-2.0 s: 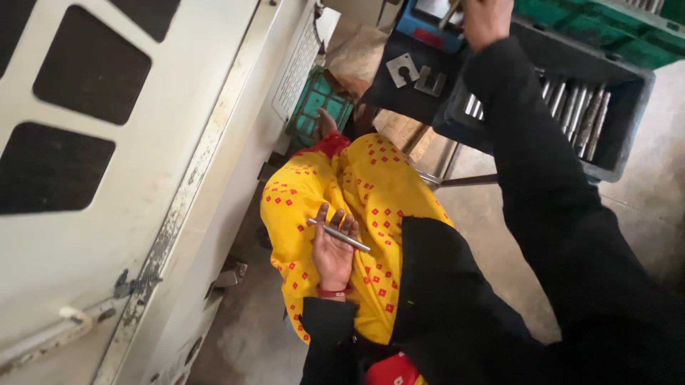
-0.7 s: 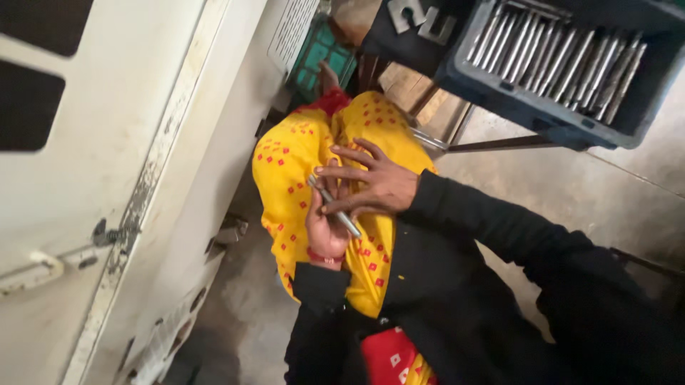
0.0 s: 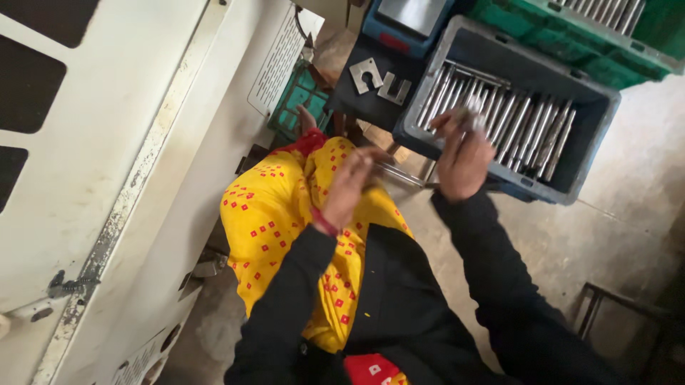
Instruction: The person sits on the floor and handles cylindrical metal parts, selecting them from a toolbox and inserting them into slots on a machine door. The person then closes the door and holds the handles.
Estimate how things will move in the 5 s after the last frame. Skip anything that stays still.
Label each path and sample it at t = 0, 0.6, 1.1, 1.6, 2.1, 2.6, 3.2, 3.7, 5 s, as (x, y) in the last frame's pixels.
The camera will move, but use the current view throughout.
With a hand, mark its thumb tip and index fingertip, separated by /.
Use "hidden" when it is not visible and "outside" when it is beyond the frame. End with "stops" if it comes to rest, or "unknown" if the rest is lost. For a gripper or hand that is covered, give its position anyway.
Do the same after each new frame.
pair of shiny steel rods: (469, 120) (441, 89) (471, 101) (296, 255) (280, 281) (278, 291) (288, 286) (286, 279) (278, 277)
metal gauge plate with keyhole slot: (365, 75) (351, 69) (300, 199) (279, 268) (275, 287) (278, 281) (278, 294) (286, 275) (291, 267)
left hand: (363, 161)/(375, 156) (347, 72)/(340, 51) (292, 200)/(290, 189) (259, 253)/(277, 250) (250, 278)/(276, 274) (255, 269)/(273, 268) (257, 279)/(279, 277) (269, 259)/(285, 261) (275, 255)/(288, 256)
right hand: (455, 127)/(446, 119) (435, 102)/(446, 101) (463, 106)/(460, 104) (307, 266)/(300, 251) (287, 293)/(288, 284) (286, 304)/(286, 290) (291, 305)/(295, 288) (296, 295)/(287, 273) (291, 290)/(279, 267)

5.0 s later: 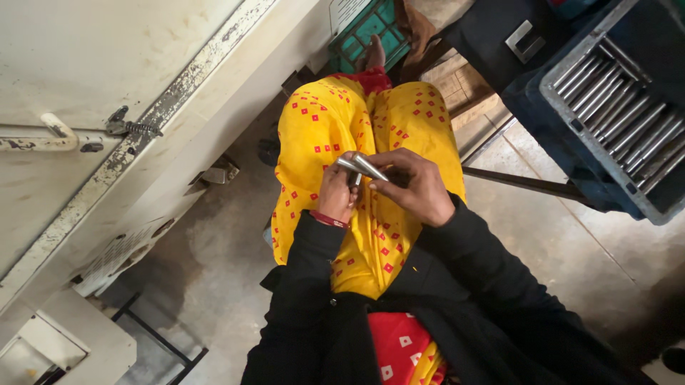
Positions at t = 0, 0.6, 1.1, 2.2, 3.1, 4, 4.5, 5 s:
pair of shiny steel rods: (365, 169) (386, 172) (375, 173) (377, 161) (397, 195) (625, 69) outside outside
metal gauge plate with keyhole slot: (354, 178) (352, 177) (356, 178) (363, 175) (381, 179) (363, 153) (366, 152) (382, 136)
left hand: (346, 158)/(357, 164) (343, 152)/(355, 160) (346, 155)/(362, 167) (357, 158)/(368, 166) (371, 156)/(380, 168) (354, 143)/(361, 147) (352, 137)/(361, 146) (368, 126)/(373, 123)
right hand: (373, 186)/(369, 159) (380, 182)/(380, 174) (371, 182)/(371, 184) (371, 177)/(380, 167) (394, 206)/(391, 199) (617, 81)/(612, 75) unknown

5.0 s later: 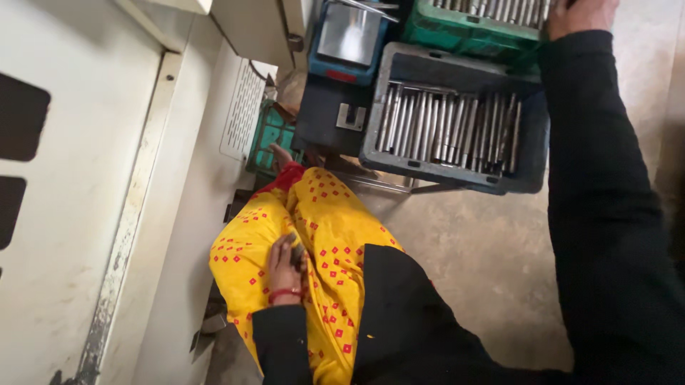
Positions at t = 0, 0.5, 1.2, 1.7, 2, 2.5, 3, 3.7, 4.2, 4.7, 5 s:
pair of shiny steel rods: (514, 50) (560, 18) hidden hidden hidden hidden hidden hidden hidden hidden hidden
metal gauge plate with keyhole slot: (294, 251) (334, 129) stops
left hand: (285, 243)/(289, 236) (322, 155)/(315, 140) (284, 259)/(286, 247) (286, 262)/(287, 252) (290, 262)/(293, 252) (299, 256)/(300, 247) (289, 260)/(293, 250) (286, 257)/(289, 247) (288, 256)/(290, 246) stops

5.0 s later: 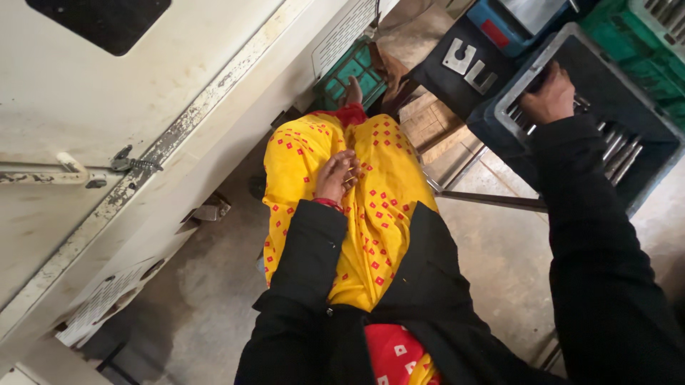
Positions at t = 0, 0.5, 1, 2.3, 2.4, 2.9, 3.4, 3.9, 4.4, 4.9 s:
dull steel rod: hidden (543, 84) (552, 91) (278, 228) (249, 261) (177, 346) (171, 374) outside (169, 308) (179, 295)
dull steel rod: hidden (548, 88) (555, 98) (299, 226) (270, 255) (203, 339) (195, 364) outside (158, 297) (165, 290)
left hand: (347, 161)/(351, 153) (346, 162)/(350, 154) (345, 162)/(349, 155) (266, 196)/(265, 175) (226, 218)/(222, 199) (134, 298)/(115, 279) (125, 320)/(103, 311) (98, 377)/(60, 371) (170, 355)/(80, 373) (168, 350)/(120, 335)
right hand: (524, 83)/(541, 66) (539, 80)/(548, 72) (563, 81)/(576, 73) (273, 224)/(254, 215) (244, 255)/(214, 257) (168, 346)/outside outside outside (187, 223)/(161, 232) (196, 244)/(175, 235)

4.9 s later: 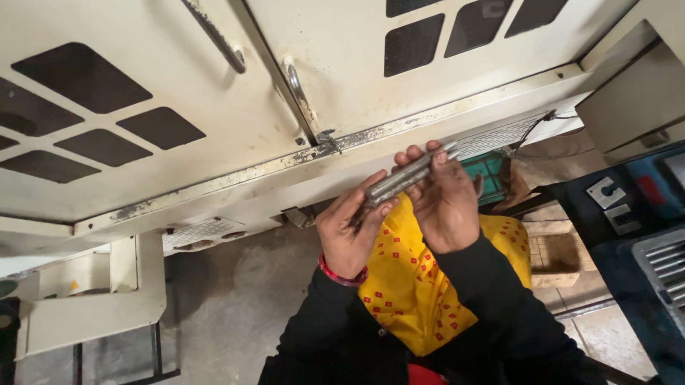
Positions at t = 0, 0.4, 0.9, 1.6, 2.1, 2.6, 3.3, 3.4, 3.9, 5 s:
dull steel rod: (413, 178) (422, 175) (424, 195) (359, 243) (214, 189) (196, 47) (166, 90) (151, 97) (108, 124) (88, 137)
dull steel rod: (410, 169) (418, 167) (420, 188) (366, 236) (376, 152) (307, 83) (321, 84) (320, 84) (324, 95) (323, 102)
cream sliding machine door with windows: (139, 91) (139, 91) (139, 91) (139, 91) (139, 91) (94, 69) (60, 102) (46, 107) (0, 123) (21, 143)
left hand: (386, 202)/(379, 174) (381, 203)/(381, 177) (373, 217)/(392, 203) (349, 240)/(366, 228) (220, 177)/(237, 166) (209, 29)/(232, 29) (170, 66)/(184, 70) (154, 72)/(169, 74) (85, 94)/(115, 95) (61, 112)/(88, 108)
right hand: (444, 156)/(428, 149) (448, 158)/(438, 146) (435, 180)/(429, 168) (387, 251)/(386, 233) (363, 144)/(350, 141) (296, 76)/(292, 80) (310, 75)/(308, 93) (312, 77)/(309, 94) (322, 91)/(320, 109) (321, 103)/(315, 108)

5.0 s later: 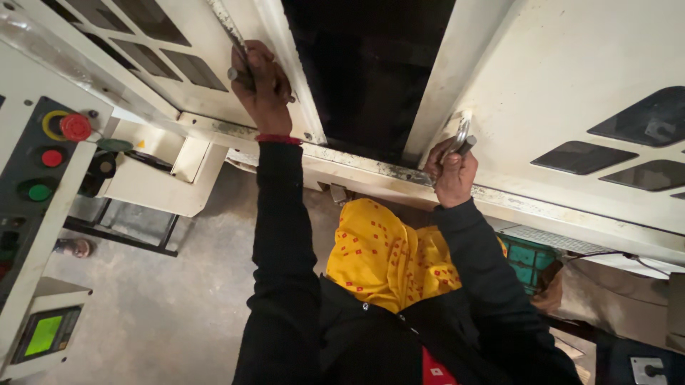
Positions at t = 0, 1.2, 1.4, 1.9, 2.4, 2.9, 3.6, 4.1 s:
cream sliding machine door with windows: (177, 37) (202, 69) (199, 70) (196, 69) (200, 70) (205, 73) (203, 77) (205, 72)
left hand: (250, 54)/(267, 57) (256, 58)/(273, 59) (256, 61)/(272, 62) (253, 65)/(268, 64) (254, 64)/(269, 64) (253, 63)/(267, 65) (255, 62)/(265, 73) (252, 62)/(269, 61)

